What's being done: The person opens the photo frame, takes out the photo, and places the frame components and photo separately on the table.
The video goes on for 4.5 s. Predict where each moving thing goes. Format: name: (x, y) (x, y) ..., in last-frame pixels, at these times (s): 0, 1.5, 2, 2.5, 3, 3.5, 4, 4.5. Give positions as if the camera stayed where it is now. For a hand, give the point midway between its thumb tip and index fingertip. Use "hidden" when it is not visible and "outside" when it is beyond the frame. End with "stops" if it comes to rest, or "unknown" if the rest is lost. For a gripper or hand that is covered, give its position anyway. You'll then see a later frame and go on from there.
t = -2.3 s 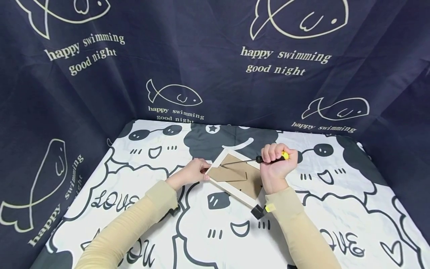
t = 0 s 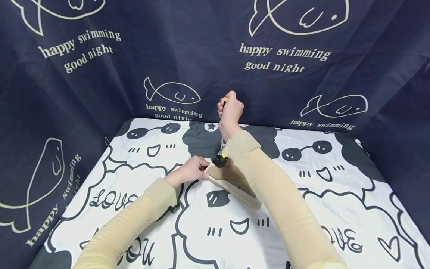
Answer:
yellow and black screwdriver: (223, 128) (242, 141) (253, 152) (270, 146) (273, 155) (276, 161) (279, 167) (279, 167)
right hand: (228, 99) (258, 122) (278, 139) (292, 135) (284, 133) (279, 156) (277, 169) (277, 172)

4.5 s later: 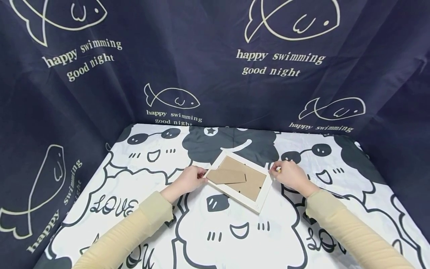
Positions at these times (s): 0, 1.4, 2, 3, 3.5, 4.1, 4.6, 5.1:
left hand: (212, 178) (212, 179) (212, 179) (211, 173) (212, 169) (213, 167) (214, 165) (214, 164)
right hand: (276, 173) (278, 176) (279, 178) (280, 182) (280, 184) (279, 188) (278, 190) (277, 192)

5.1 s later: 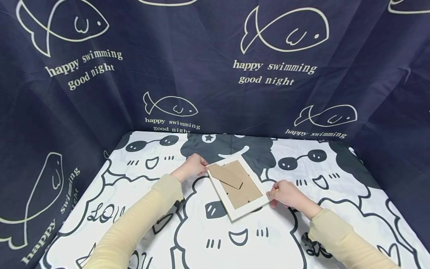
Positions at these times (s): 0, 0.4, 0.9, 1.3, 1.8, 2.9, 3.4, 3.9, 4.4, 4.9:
left hand: (212, 169) (213, 168) (213, 167) (213, 167) (213, 177) (230, 211) (232, 214) stops
right hand: (275, 196) (275, 198) (275, 200) (274, 199) (270, 186) (251, 153) stops

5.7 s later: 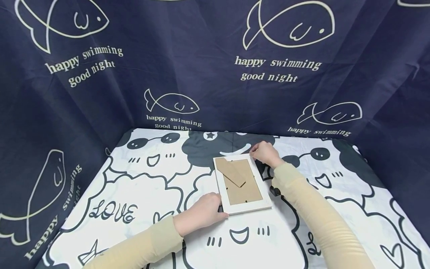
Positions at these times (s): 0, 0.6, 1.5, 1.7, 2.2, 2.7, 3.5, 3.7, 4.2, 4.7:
left hand: (229, 213) (226, 210) (221, 208) (219, 206) (217, 201) (215, 194) (211, 187) (211, 185) (210, 182) (210, 180)
right hand: (255, 154) (260, 157) (267, 163) (269, 165) (270, 166) (271, 168) (275, 173) (276, 175) (278, 178) (279, 181)

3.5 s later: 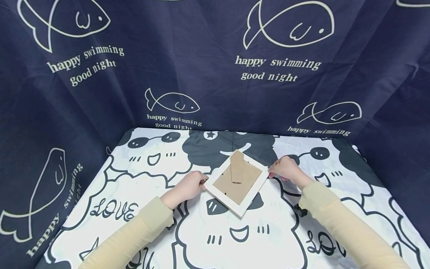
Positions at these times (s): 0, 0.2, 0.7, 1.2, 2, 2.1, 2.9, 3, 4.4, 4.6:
yellow and black screwdriver: hidden hidden hidden hidden (307, 179) (305, 175) (278, 165) (276, 166) (259, 174) (258, 174)
left hand: (211, 186) (211, 184) (210, 181) (210, 179) (210, 178) (211, 178) (216, 181) stops
right hand: (275, 172) (276, 174) (277, 177) (279, 180) (284, 163) (290, 155) (309, 153) (308, 156) (289, 170) (287, 171)

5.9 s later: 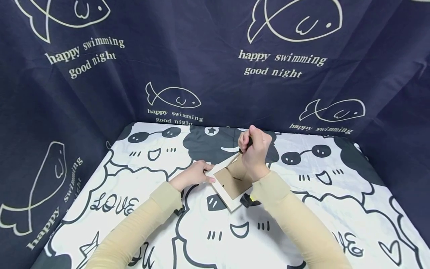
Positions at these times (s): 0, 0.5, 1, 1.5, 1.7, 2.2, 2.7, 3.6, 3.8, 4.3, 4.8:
yellow and black screwdriver: (243, 148) (236, 138) (233, 133) (241, 147) (244, 151) (237, 139) (227, 135) (264, 143) (272, 142) (282, 142) (273, 136)
left hand: (219, 173) (218, 173) (218, 173) (218, 173) (218, 173) (218, 173) (218, 172) (218, 173) (218, 173) (218, 175) (214, 182)
right hand: (253, 136) (243, 116) (239, 111) (251, 132) (254, 138) (244, 118) (230, 110) (271, 128) (276, 123) (267, 132) (266, 138)

